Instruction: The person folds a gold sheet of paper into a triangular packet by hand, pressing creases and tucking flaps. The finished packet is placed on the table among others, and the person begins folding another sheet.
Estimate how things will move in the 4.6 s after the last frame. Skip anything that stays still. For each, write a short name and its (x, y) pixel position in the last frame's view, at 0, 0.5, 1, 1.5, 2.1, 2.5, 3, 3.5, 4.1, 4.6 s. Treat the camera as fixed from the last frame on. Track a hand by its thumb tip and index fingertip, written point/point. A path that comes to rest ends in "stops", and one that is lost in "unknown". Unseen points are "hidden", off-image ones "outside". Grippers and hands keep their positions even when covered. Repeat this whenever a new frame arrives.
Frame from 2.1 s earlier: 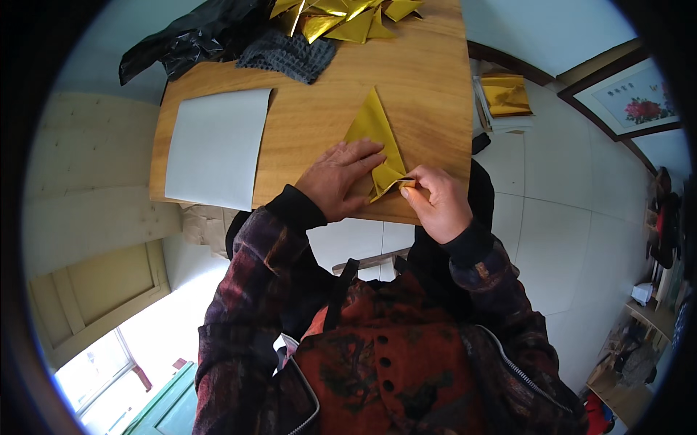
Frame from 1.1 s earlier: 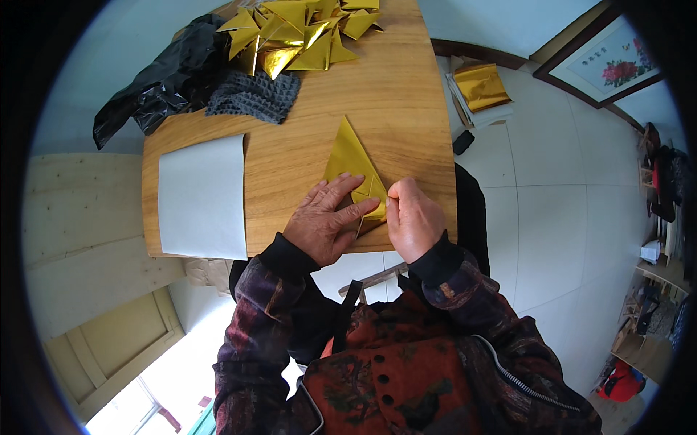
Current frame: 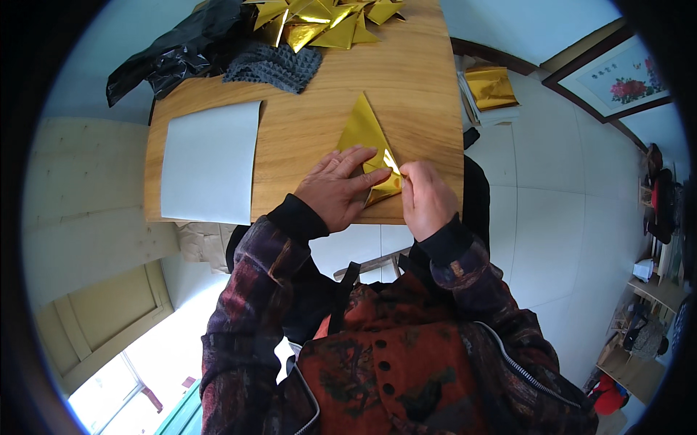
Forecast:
left hand: (359, 194)/(385, 171) (367, 195)/(387, 169) (366, 192)/(387, 169) (366, 192)/(387, 170) (358, 201)/(372, 173) (353, 204)/(376, 176) (353, 198)/(374, 183) (355, 202)/(373, 192) (349, 208)/(370, 206) (342, 213)/(362, 207)
right hand: (406, 182)/(404, 173) (396, 217)/(381, 191) (394, 212)/(389, 184) (399, 187)/(392, 161) stops

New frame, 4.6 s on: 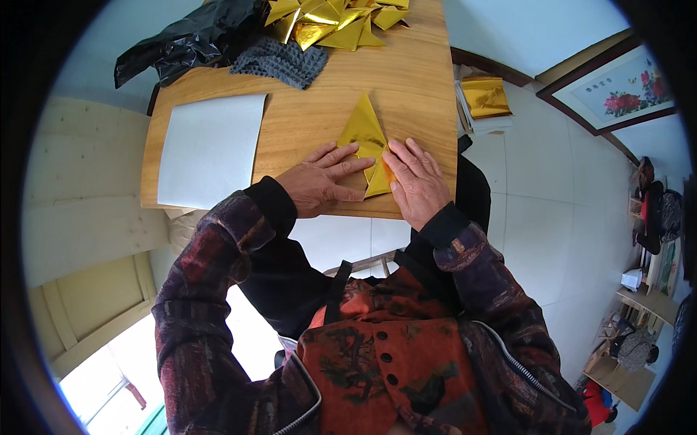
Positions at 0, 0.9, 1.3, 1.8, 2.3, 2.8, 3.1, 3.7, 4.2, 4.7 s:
left hand: (338, 208)/(358, 202) (339, 205)/(360, 198) (347, 204)/(360, 193) (348, 209)/(359, 196) (346, 209)/(360, 198) (346, 202)/(372, 191) (350, 204)/(374, 192) (351, 206)/(373, 190) (356, 199)/(369, 187) (351, 198)/(366, 185)
right hand: (393, 185)/(388, 155) (388, 187)/(387, 154) (388, 186)/(387, 154) (383, 188)/(387, 154) (383, 189)/(387, 155) (384, 189)/(387, 155) (384, 188)/(387, 155) (383, 188)/(387, 154) (384, 183)/(387, 151) (401, 175)/(411, 148)

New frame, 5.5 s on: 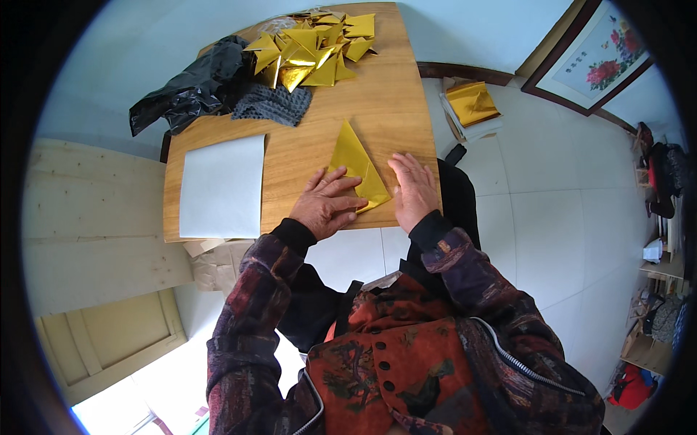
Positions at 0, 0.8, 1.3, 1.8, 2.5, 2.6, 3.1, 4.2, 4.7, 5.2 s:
left hand: (352, 218)/(363, 203) (355, 218)/(368, 201) (353, 224)/(371, 205) (354, 228)/(370, 214) (345, 230)/(362, 216) (343, 234)/(357, 218) (361, 225)/(357, 188) stops
right hand: (398, 188)/(393, 162) (377, 195)/(374, 165) (378, 197)/(371, 169) (377, 197)/(371, 170) unknown

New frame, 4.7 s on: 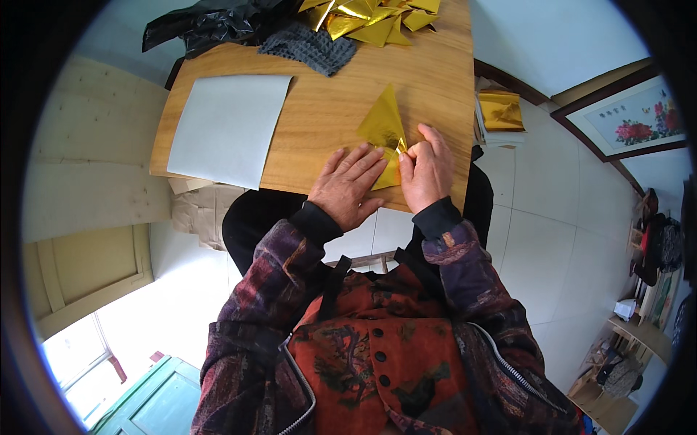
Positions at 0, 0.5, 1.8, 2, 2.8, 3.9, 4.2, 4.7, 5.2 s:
left hand: (379, 202)/(384, 160) (376, 201)/(381, 159) (381, 220)/(392, 180) (380, 221)/(390, 182) (372, 255)/(378, 224) (382, 211)/(394, 182) (384, 212)/(394, 180) (382, 214)/(393, 182) (382, 205)/(395, 178)
right hand: (403, 156)/(412, 154) (401, 157)/(414, 136) (399, 156)/(407, 138) (399, 156)/(406, 139) (403, 156)/(409, 138) (405, 153)/(413, 135) (413, 163)/(423, 140) (408, 176)/(415, 142) (405, 167)/(418, 155)

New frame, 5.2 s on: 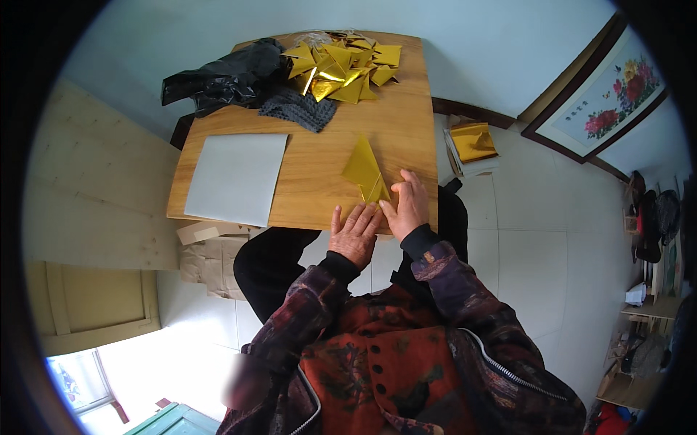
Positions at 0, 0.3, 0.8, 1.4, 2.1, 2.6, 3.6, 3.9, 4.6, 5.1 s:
folded gold foil paper: (367, 174) (365, 188) (358, 202) (363, 209) (340, 246) (335, 240) (375, 229) (380, 232) (385, 237) (384, 236)
left hand: (372, 237)/(379, 210) (369, 262)/(369, 232) (375, 234)/(376, 238) (379, 248)/(381, 253) (336, 252)/(351, 222) (343, 243)/(353, 227) (353, 273)/(351, 261) (351, 269)/(351, 269) (331, 258)/(341, 271) (345, 264)/(347, 269)
right hand: (386, 201)/(395, 189) (383, 213)/(394, 205) (386, 224)/(396, 216) (384, 244)/(383, 248) (375, 270)/(377, 274) (364, 264)/(366, 268) (375, 244)/(376, 243) (380, 249)/(379, 245) stops

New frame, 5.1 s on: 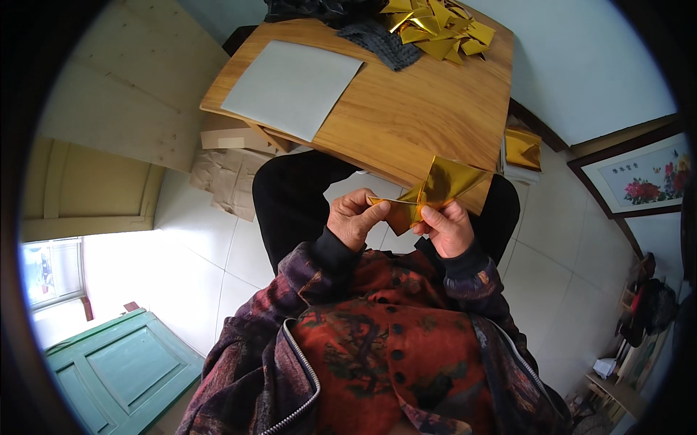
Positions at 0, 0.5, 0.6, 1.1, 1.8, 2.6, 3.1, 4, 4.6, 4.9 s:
folded gold foil paper: (435, 192) (429, 192) (429, 192) (423, 196) (425, 193) (436, 178) (425, 173) (427, 173) (428, 169) (429, 162)
left hand: (386, 206)/(385, 212) (383, 199)/(386, 213) (382, 197)/(386, 214) (361, 187)/(373, 209) (387, 205)/(392, 212) (379, 153)/(383, 141) (416, 162)/(429, 140) (414, 168)/(431, 139) (415, 181)/(432, 139) (413, 177)/(432, 139)
right hand: (426, 207)/(423, 205) (427, 206)/(421, 204) (426, 207)/(421, 204) (419, 210)/(414, 209) (427, 202)/(418, 202) (441, 175)/(445, 163) (440, 185)/(433, 168) (446, 210)/(435, 188) (444, 199)/(439, 187) (445, 180)/(447, 183)

